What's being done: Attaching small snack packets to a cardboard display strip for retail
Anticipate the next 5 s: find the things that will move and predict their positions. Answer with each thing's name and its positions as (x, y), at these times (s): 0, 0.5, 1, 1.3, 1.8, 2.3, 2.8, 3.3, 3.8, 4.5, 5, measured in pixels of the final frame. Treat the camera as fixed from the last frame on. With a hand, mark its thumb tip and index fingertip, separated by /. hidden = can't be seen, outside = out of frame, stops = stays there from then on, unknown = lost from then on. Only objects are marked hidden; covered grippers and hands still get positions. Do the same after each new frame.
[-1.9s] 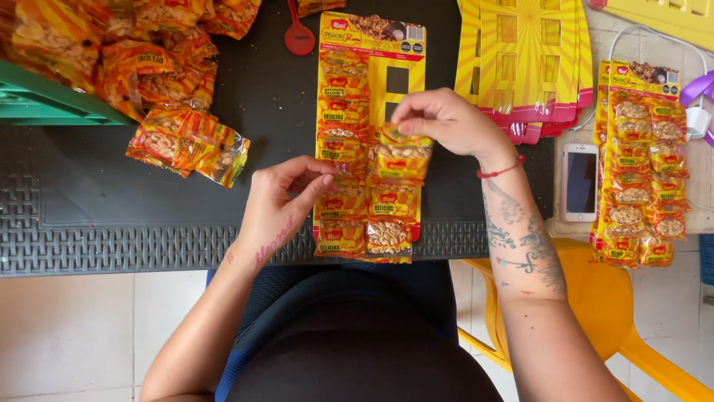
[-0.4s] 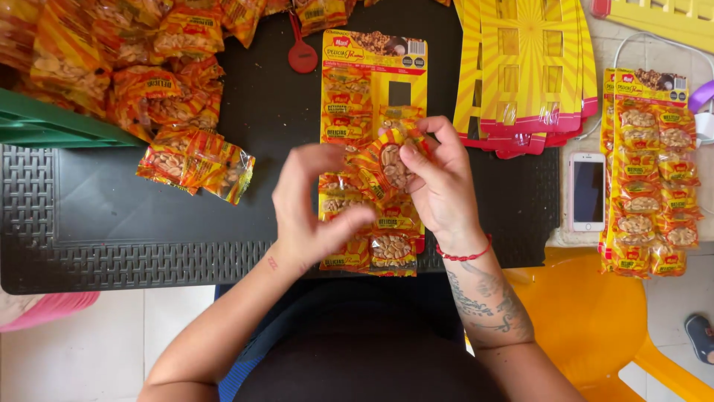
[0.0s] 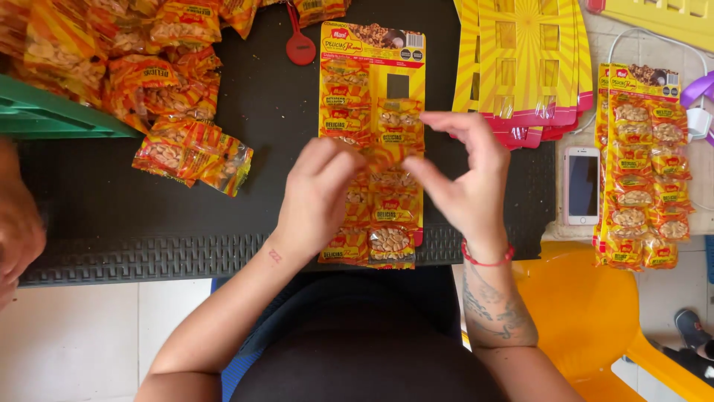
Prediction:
yellow cardboard display strip: (371, 140) (371, 140) (378, 148) (377, 177) (442, 140) outside (652, 168) stops
orange peanut packet: (382, 165) (400, 99) (413, 106) (413, 106) (413, 106) (413, 106) hidden hidden hidden hidden hidden
yellow cardboard display strip: (527, 58) (527, 58) (527, 58) (527, 58) (527, 58) (527, 58) (527, 58) (543, 26) (619, 34) (356, 163) (356, 163)
torn orange snack packet: (223, 162) (223, 162) (223, 162) (223, 162) (223, 162) (223, 162) (223, 162) (223, 162) (223, 162) (224, 168) (333, 205)
left hand: (357, 161)/(363, 166) (384, 78)/(391, 53) (380, 41)/(347, 9) (388, 57)/(351, 38) (428, 12)/(382, 42) outside/(691, 59) (495, 136)/(484, 43) (471, 116)/(484, 55) (470, 50)/outside (243, 190)/(223, 149) (321, 219)/(342, 203)
right hand: (399, 158)/(431, 128) (422, 87)/(422, 87) (396, 133)/(419, 113) (418, 181)/(438, 160) (429, 248)/(436, 232) outside (568, 129)/(631, 106) (510, 94)/(523, 80) (606, 143)/(614, 156) (342, 283)/(352, 191) (332, 233)/(333, 183)

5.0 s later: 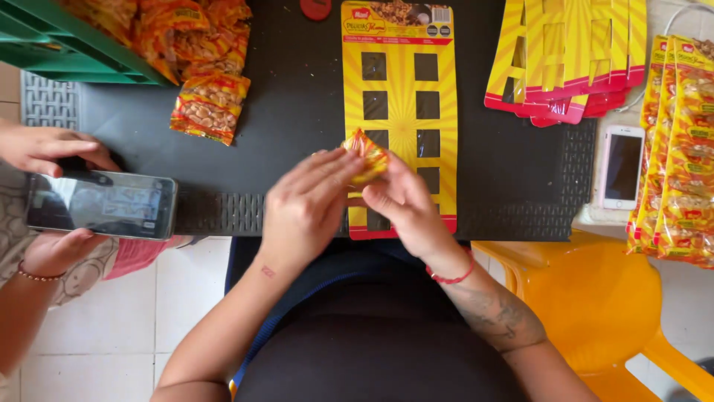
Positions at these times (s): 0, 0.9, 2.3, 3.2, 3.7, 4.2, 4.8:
torn orange snack packet: (364, 156) (186, 135) stops
orange peanut packet: (209, 107) (366, 156) (367, 200) (372, 205) stops
orange peanut packet: hidden hidden hidden (224, 55) (343, 128) (392, 158) (419, 158)
left hand: (344, 180)/(368, 163) (338, 158)/(338, 134) (327, 138)/(322, 104) (246, 78)/(246, 66) (314, 115)/(296, 111) (370, 152)/(367, 151) (381, 177)/(359, 134)
right hand: (356, 195)/(357, 145) (384, 184)/(388, 142) (352, 214)/(351, 204) (359, 193)/(357, 184) (345, 202)/(377, 144) (387, 188)/(384, 178) (461, 150)/(461, 152)

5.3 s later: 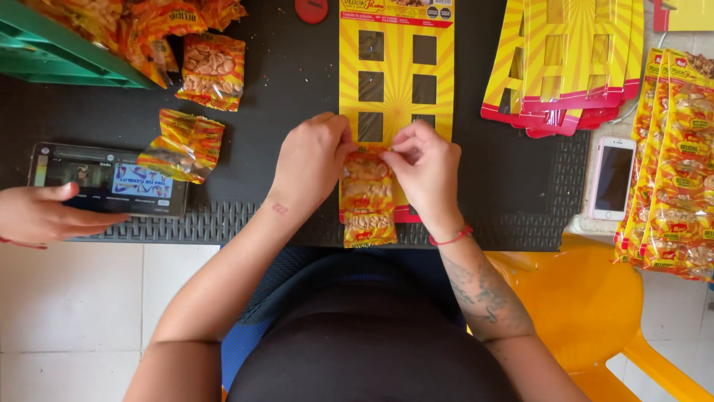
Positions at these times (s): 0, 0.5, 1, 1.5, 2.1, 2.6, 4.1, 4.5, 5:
orange peanut packet: (211, 71) (226, 53) (391, 162) (368, 128) (362, 136) stops
orange peanut packet: hidden hidden hidden hidden (278, 71) (365, 129) (360, 97) stops
orange peanut packet: hidden hidden hidden hidden hidden hidden outside outside (363, 95)
left hand: (350, 147)/(341, 147) (224, 91)/(227, 54) (380, 189)/(368, 146) (356, 155)/(337, 137) (265, 74)/(288, 62) (336, 137)/(326, 126) (324, 33)/(326, 6) outside (371, 78)/(369, 73)
right hand: (384, 154)/(392, 144) (353, 178)/(359, 152) (395, 144)/(400, 135) (366, 105)/(364, 96) (340, 145)/(345, 89) (391, 136)/(377, 125) (378, 51)/(375, 37) (341, 81)/(345, 50) (380, 70)/(403, 62)

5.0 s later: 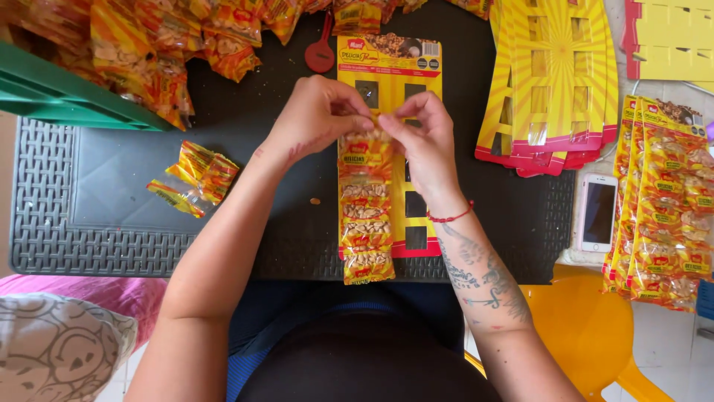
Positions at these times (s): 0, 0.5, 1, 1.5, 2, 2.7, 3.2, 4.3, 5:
orange peanut packet: (366, 140) (362, 93) stops
orange peanut packet: hidden hidden hidden (283, 8) (396, 137) (450, 248) (433, 247) (459, 281) (459, 281)
orange peanut packet: hidden hidden hidden hidden hidden hidden hidden (398, 151) (436, 246)
left hand: (374, 125)/(372, 121) (344, 73)/(337, 63) outside (308, 7)/outside (392, 120)/(388, 106) (438, 227)/(440, 237) (409, 206)/(410, 204) (357, 130)/(357, 155) (412, 221)/(405, 217)
right hand: (382, 119)/(403, 113) (372, 71)/(397, 55) (367, 85)/(376, 66) (398, 117)/(405, 107) (386, 170)/(388, 147) (449, 250)/(468, 205) (431, 215)/(449, 206) (457, 243)/(474, 197) (429, 219)/(442, 202)

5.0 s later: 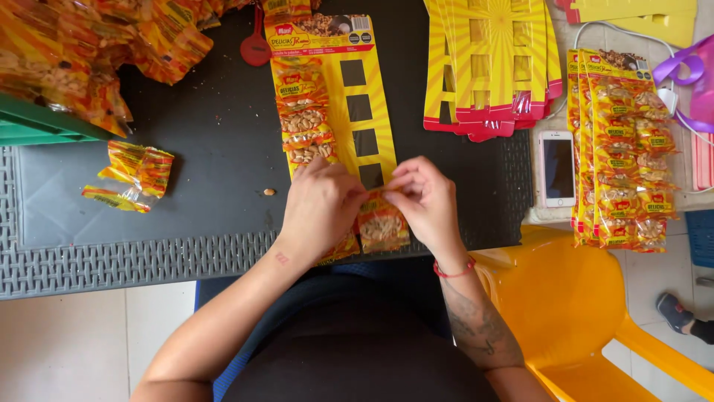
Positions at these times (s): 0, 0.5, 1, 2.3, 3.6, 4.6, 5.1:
orange peanut packet: (379, 212) (373, 184) (375, 192) stops
orange peanut packet: hidden hidden hidden (408, 183) (375, 150) (368, 148) (368, 148)
orange peanut packet: hidden hidden hidden hidden hidden (341, 84) (360, 127)
left hand: (365, 196)/(358, 194) (318, 123)/(318, 93) unknown
right hand: (383, 193)/(392, 174) (356, 193)/(358, 186) (395, 190)/(402, 175) (417, 159)/(451, 139) (357, 167)/(362, 148) (373, 94)/(382, 83) (368, 120)/(373, 96)

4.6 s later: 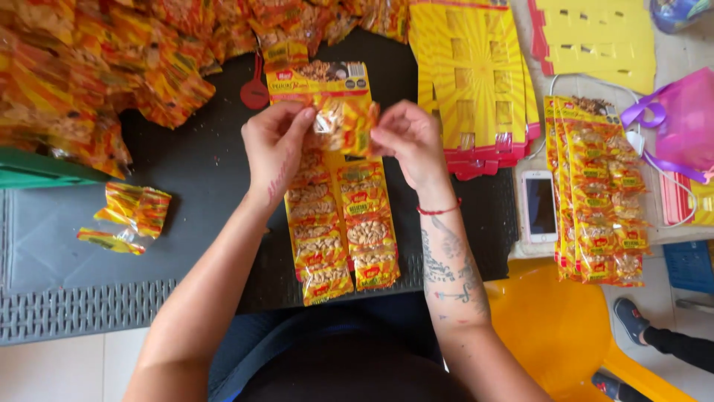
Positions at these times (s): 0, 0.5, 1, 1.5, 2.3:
orange peanut packet: (340, 125) (357, 163) (357, 152) (355, 170) (357, 170)
orange peanut packet: (284, 50) (284, 50) (284, 50) (287, 43) (353, 115)
left hand: (311, 109)/(312, 111) (359, 159)/(353, 139) (335, 125)/(342, 107) (293, 73)/(283, 33) (319, 101)/(322, 105)
right hand: (370, 134)/(378, 124) (364, 156)/(370, 134) (365, 127)/(368, 117) (340, 155)/(348, 160) (375, 122)/(379, 120)

